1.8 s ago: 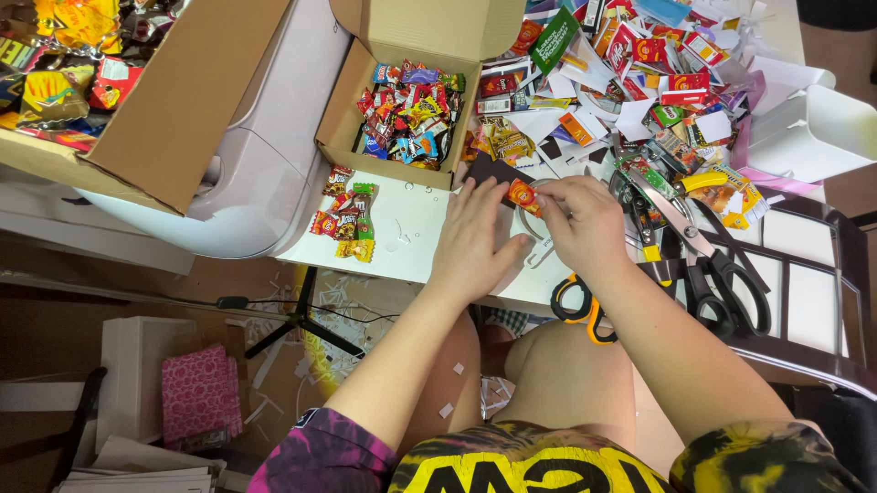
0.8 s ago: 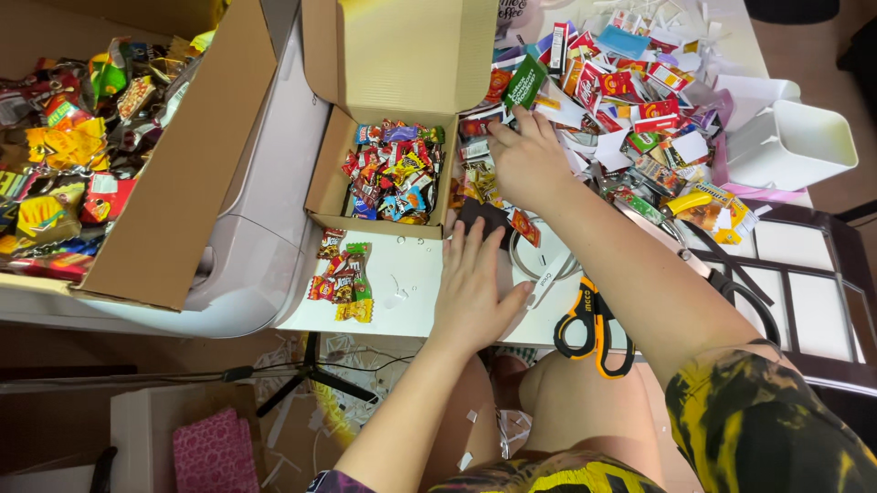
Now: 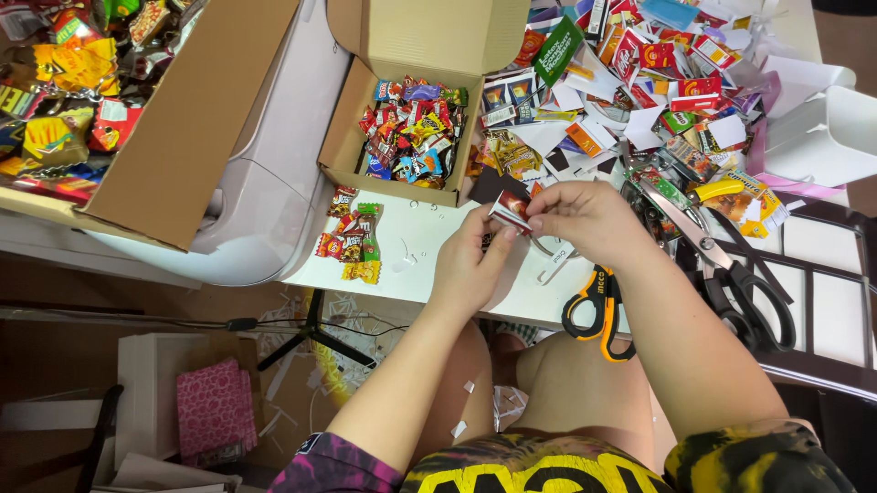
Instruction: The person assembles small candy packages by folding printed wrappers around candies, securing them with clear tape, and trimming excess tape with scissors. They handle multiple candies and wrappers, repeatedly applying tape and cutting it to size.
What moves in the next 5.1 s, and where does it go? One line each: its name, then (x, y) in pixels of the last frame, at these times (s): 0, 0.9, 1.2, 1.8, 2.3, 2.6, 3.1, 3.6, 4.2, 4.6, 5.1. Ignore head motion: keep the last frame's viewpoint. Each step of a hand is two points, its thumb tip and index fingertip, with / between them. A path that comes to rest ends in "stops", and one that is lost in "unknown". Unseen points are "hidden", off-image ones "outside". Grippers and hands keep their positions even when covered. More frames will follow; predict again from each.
dark red miniature Doritos wrapper: (513, 211) (502, 224) (509, 228) (520, 220) (510, 216) (509, 222) (508, 227) (510, 229) (516, 231) (514, 230) (532, 263)
left hand: (510, 230)/(504, 211) (492, 223)/(499, 218) (498, 229)/(505, 225) (503, 232)/(508, 229) (490, 225)/(498, 230) (491, 225)/(498, 228) (509, 233)/(503, 220) (501, 237)/(508, 224) (500, 230)/(511, 239) (505, 242)/(503, 218) (504, 257)/(504, 226)
right hand: (530, 224)/(528, 210) (521, 235)/(519, 225) (523, 238)/(515, 213) (543, 212)/(532, 189) (534, 217)/(531, 186) (525, 229)/(521, 204) (526, 223)/(520, 216) (527, 219)/(522, 208) (520, 237)/(516, 215) (524, 224)/(524, 215) (546, 259)/(542, 250)

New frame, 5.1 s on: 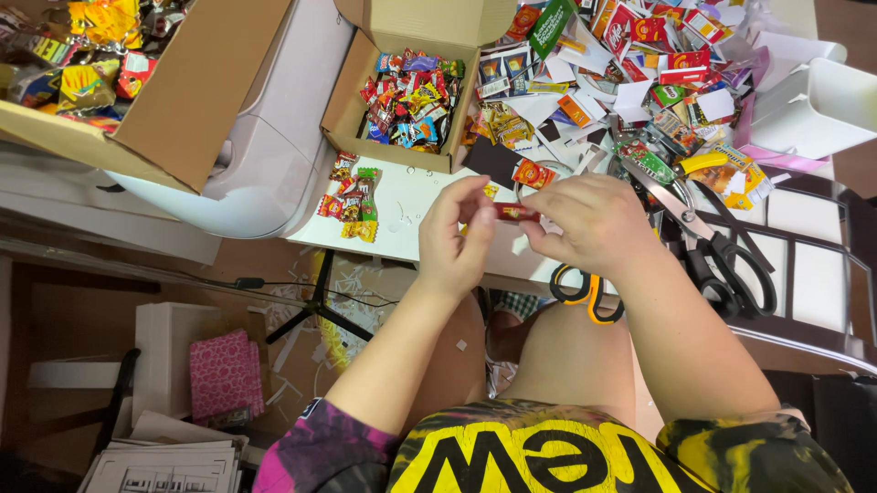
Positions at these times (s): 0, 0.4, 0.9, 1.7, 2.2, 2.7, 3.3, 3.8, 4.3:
dark red miniature Doritos wrapper: (513, 212) (504, 280) (484, 305) (479, 299) (494, 312) (496, 318) (506, 313) (507, 314) (512, 322)
left hand: (488, 208)/(489, 180) (508, 287)/(505, 264) (487, 316)/(484, 290) (474, 306)/(473, 290) (483, 315)/(492, 299) (489, 321)/(499, 307) (494, 324)/(499, 305) (490, 323)/(490, 304) (489, 327)/(493, 314)
right hand: (529, 213)/(524, 203) (513, 275)/(511, 271) (495, 306)/(499, 284) (491, 305)/(505, 282) (505, 309)/(508, 300) (509, 312)/(514, 304) (512, 315)/(521, 303) (514, 317)/(527, 305) (507, 324)/(514, 304)

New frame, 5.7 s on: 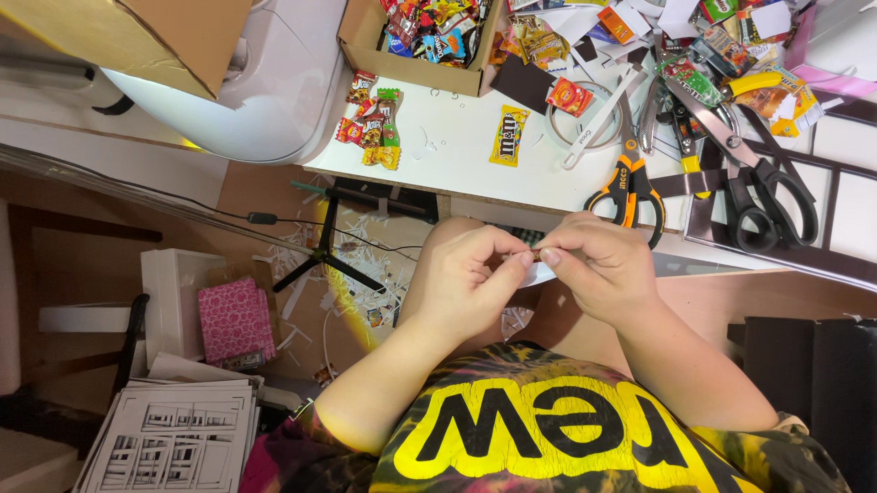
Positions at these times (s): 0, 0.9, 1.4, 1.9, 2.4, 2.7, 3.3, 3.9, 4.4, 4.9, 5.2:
dark red miniature Doritos wrapper: (537, 266) (534, 253) (535, 245) (520, 227) (521, 236) (527, 243) (537, 258) (537, 257) (543, 269) (557, 276) (550, 278)
left hand: (526, 254)/(528, 254) (509, 236)/(516, 250) (521, 246)/(525, 241) (513, 241)/(513, 238) (522, 247)/(528, 245) (537, 258)/(529, 217) (533, 267)/(529, 239) (532, 271)/(538, 238) (535, 273)/(542, 251) (538, 266)/(543, 255) (542, 266)/(547, 259)
right hand: (544, 245)/(540, 258) (560, 224)/(534, 227) (547, 240)/(556, 234) (545, 233)/(547, 218) (543, 244)/(543, 238) (544, 258)/(547, 253) (552, 272)/(557, 260) (548, 265)/(550, 253) (557, 271)/(550, 278) (571, 283)/(568, 260) (561, 273)/(561, 264)

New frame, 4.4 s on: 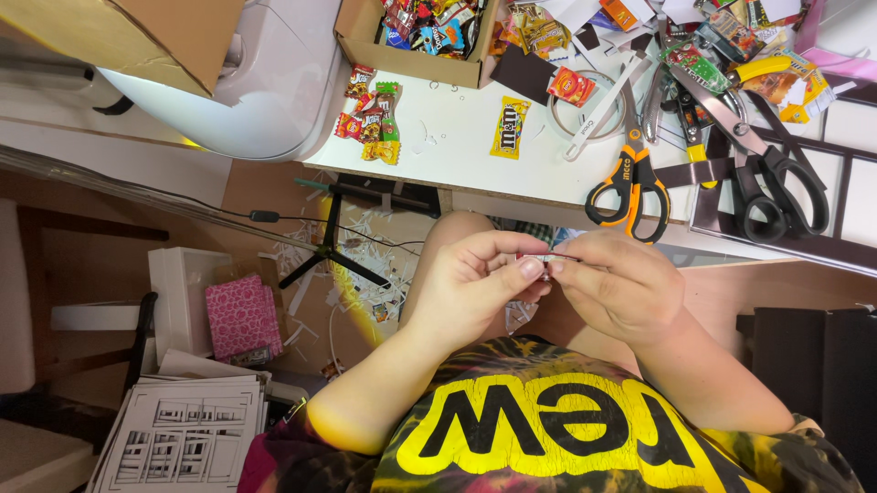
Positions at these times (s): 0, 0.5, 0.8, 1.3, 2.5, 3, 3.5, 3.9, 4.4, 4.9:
dark red miniature Doritos wrapper: (544, 262) (559, 269) (551, 271) (548, 272) (546, 284) (530, 279) (530, 255) (545, 274) (549, 268) (548, 262)
left hand: (537, 266)/(543, 244) (539, 259)/(544, 248) (543, 258)/(548, 251) (543, 254)/(548, 254) (536, 242)/(537, 263) (542, 262)/(538, 273) (520, 253)/(520, 254) (539, 268)/(543, 267) (547, 272)/(544, 264) (543, 256)/(545, 257)
right hand: (558, 263)/(552, 271) (573, 276)/(570, 253) (563, 266)/(563, 257) (557, 261)/(555, 263) (544, 262)/(549, 269) (537, 274)/(549, 286) (552, 238)/(547, 242) (550, 256)/(549, 259) (558, 253)/(565, 265) (565, 251)/(562, 263)

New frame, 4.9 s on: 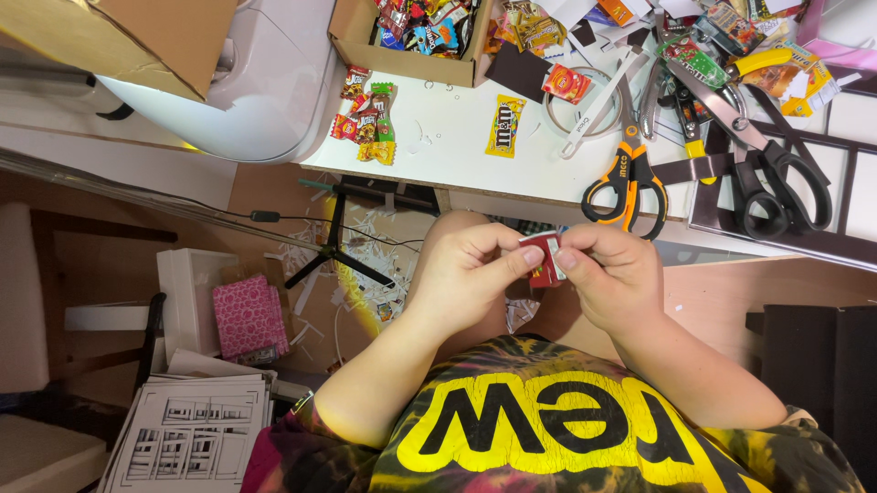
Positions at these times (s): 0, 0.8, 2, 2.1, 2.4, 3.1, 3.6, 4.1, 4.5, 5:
dark red miniature Doritos wrapper: (544, 259) (534, 241) (530, 255) (532, 261) (530, 257) (525, 245) (523, 257) (518, 260) (510, 240) (505, 238)
left hand: (539, 253)/(541, 253) (545, 256)/(538, 248) (524, 257)/(522, 249) (527, 247)/(530, 252) (524, 243)/(528, 242) (513, 245)/(515, 228) (512, 231)/(517, 235) (502, 234)/(504, 243) (491, 214)/(493, 215) (487, 226)/(494, 223)
right hand: (561, 247)/(559, 260) (536, 257)/(539, 273) (550, 244)/(539, 240) (541, 246)/(539, 247) (542, 249)/(540, 244) (530, 253)/(532, 232) (521, 241)/(516, 240) (525, 246)/(523, 249) (517, 247)/(519, 241) (538, 240)/(545, 197)

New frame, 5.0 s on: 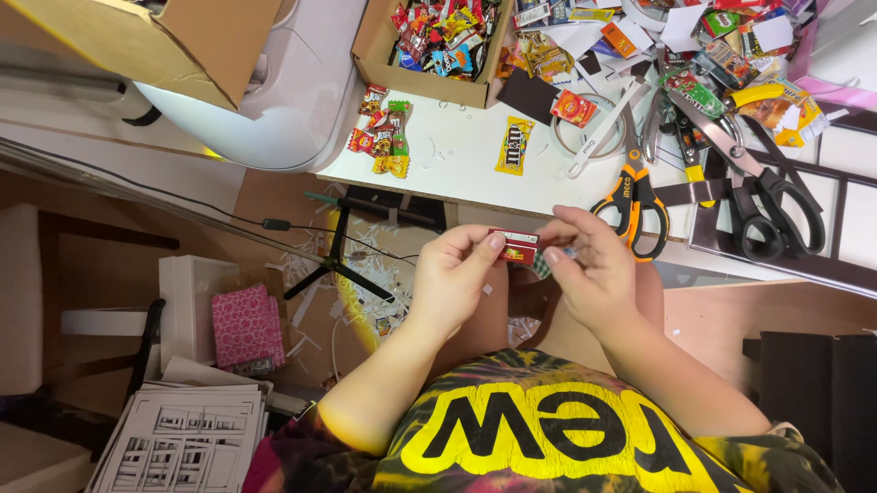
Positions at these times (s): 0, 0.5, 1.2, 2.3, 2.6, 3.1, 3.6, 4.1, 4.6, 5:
dark red miniature Doritos wrapper: (515, 248) (522, 246) (523, 247) (522, 248) (523, 245) (523, 241) (532, 256) (529, 266) (529, 256) (512, 242)
left hand: (499, 236)/(505, 233) (513, 253)/(508, 222) (516, 253)/(517, 235) (516, 264)/(506, 212) (521, 263)/(506, 212) (521, 257)/(506, 220) (524, 260)/(521, 254) (523, 255)/(520, 260) (515, 254)/(510, 247) (508, 255)/(507, 233)
right hand: (546, 251)/(554, 210) (528, 259)/(537, 227) (531, 258)/(534, 232) (541, 254)/(540, 226) (540, 252)/(542, 239) (540, 248)/(543, 240) (529, 239)/(533, 230) (530, 249)/(530, 249) (536, 238)/(538, 224) (515, 251)/(520, 230)

